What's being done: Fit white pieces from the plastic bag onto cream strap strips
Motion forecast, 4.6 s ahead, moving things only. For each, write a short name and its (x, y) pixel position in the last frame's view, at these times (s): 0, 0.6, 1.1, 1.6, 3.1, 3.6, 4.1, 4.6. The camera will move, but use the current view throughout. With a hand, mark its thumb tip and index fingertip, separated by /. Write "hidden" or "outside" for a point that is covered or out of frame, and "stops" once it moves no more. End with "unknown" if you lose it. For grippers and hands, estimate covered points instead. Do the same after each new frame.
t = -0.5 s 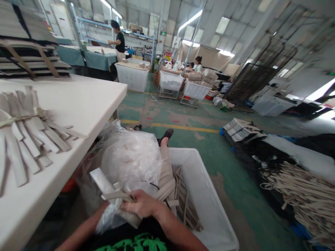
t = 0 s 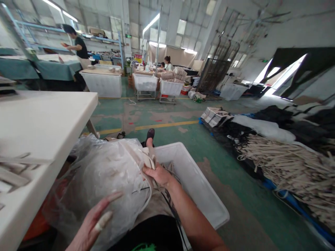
bunch of cream strap strips: (150, 165) (121, 192) (114, 185) (110, 194) (110, 191) (107, 198) (115, 194) (121, 161)
white translucent plastic sleeve: (131, 151) (90, 172) (92, 170) (86, 173) (94, 184) (95, 184) (99, 176) (118, 179)
left hand: (112, 211)/(118, 198) (98, 170)/(104, 168) (110, 184)/(120, 185) (100, 185)/(106, 183) (100, 185)/(103, 183) (95, 176)/(97, 174) (105, 179)/(106, 180) (124, 187)/(124, 188)
right hand: (143, 169)/(141, 172) (119, 200)/(122, 205) (107, 190)/(110, 201) (101, 198)/(104, 202) (105, 197)/(106, 199) (109, 205)/(105, 205) (111, 197)/(111, 199) (114, 165)/(118, 168)

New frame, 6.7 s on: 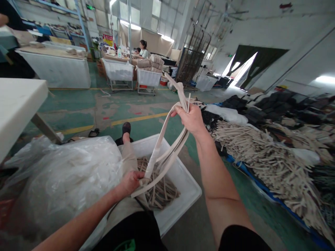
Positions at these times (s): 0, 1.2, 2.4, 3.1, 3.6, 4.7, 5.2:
bunch of cream strap strips: (183, 112) (179, 159) (123, 186) (129, 182) (90, 204) (83, 230) (82, 229)
white translucent plastic sleeve: hidden hidden hidden hidden (64, 223) (16, 226) outside
left hand: (149, 180)/(149, 181) (83, 221)/(83, 223) (89, 202)/(85, 211) (105, 194)/(103, 198) (60, 241)/(75, 236) (45, 213)/(41, 219) (30, 217)/(34, 219)
right hand: (175, 107)/(173, 113) (169, 152)/(165, 151) (109, 193)/(107, 196) (116, 187)/(116, 190) (75, 208)/(82, 225) outside outside

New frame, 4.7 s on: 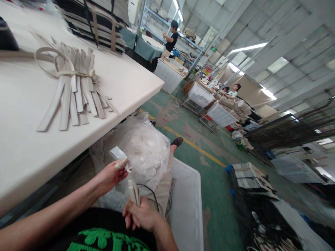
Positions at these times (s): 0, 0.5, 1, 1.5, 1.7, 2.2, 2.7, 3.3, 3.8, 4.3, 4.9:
bunch of cream strap strips: (135, 197) (133, 194) (132, 194) (131, 194) (131, 194) (131, 194) (133, 190) (140, 188) (148, 191) (162, 189) (150, 194)
white translucent plastic sleeve: (119, 155) (119, 153) (121, 153) (116, 153) (116, 153) (118, 153) (120, 159) (127, 160) (128, 160) (133, 157) (143, 162)
left hand: (129, 161)/(126, 163) (128, 159)/(128, 162) (127, 159)/(128, 160) (127, 160)/(124, 162) (126, 158)/(124, 161) (127, 160)/(126, 162) (131, 175)/(129, 175) (133, 179)/(131, 180) (133, 174)/(131, 177) (137, 168)/(135, 171) (148, 183)/(141, 191)
right hand: (126, 202)/(124, 218) (122, 201)/(120, 218) (121, 202)/(120, 218) (123, 200)/(119, 218) (121, 203)/(118, 219) (121, 201)/(118, 219) (122, 198)/(119, 213) (128, 191)/(127, 196) (147, 182)/(141, 192) (156, 186)/(155, 182) (142, 193)/(143, 202)

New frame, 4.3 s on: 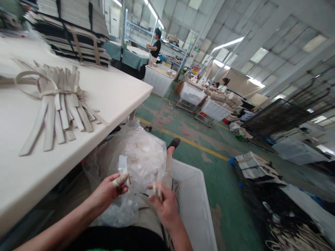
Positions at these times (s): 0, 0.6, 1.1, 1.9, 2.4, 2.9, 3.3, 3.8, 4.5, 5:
bunch of cream strap strips: (158, 195) (145, 203) (138, 217) (140, 204) (147, 182) (135, 180) (139, 181) (142, 171) (135, 190) (147, 179)
white translucent plastic sleeve: (123, 166) (134, 170) (112, 170) (122, 161) (124, 170) (130, 164) (134, 161) (134, 168) (132, 165) (134, 152)
left hand: (128, 177)/(128, 180) (140, 191)/(134, 201) (123, 189)/(125, 199) (132, 180)/(136, 179) (134, 197)/(134, 196) (130, 165)/(131, 167) (136, 168)/(134, 168) (137, 172)/(131, 177) (134, 167)/(133, 168) (140, 159)/(138, 159)
right hand: (151, 193)/(151, 188) (136, 203)/(139, 212) (130, 214)/(138, 222) (135, 204)/(134, 212) (141, 175)/(134, 181) (132, 184)/(128, 190) (136, 179)/(134, 187) (144, 164)/(133, 173) (130, 181)/(125, 192) (142, 178)/(139, 187)

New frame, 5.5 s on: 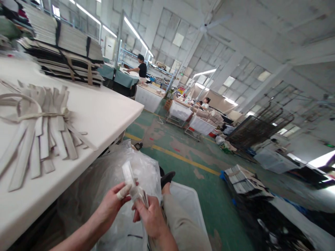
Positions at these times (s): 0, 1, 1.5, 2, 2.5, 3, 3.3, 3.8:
bunch of cream strap strips: (143, 199) (130, 203) (117, 200) (118, 206) (117, 218) (119, 214) (124, 214) (129, 215)
white translucent plastic sleeve: (129, 174) (120, 182) (106, 172) (107, 189) (105, 200) (110, 194) (116, 198) (122, 201)
left hand: (134, 182)/(137, 185) (123, 193)/(122, 196) (114, 190)/(115, 196) (111, 194)/(115, 198) (107, 196)/(114, 198) (112, 198)/(119, 197) (119, 204)/(123, 203) (123, 195)/(124, 201)
right hand: (135, 196)/(132, 211) (121, 201)/(122, 209) unknown

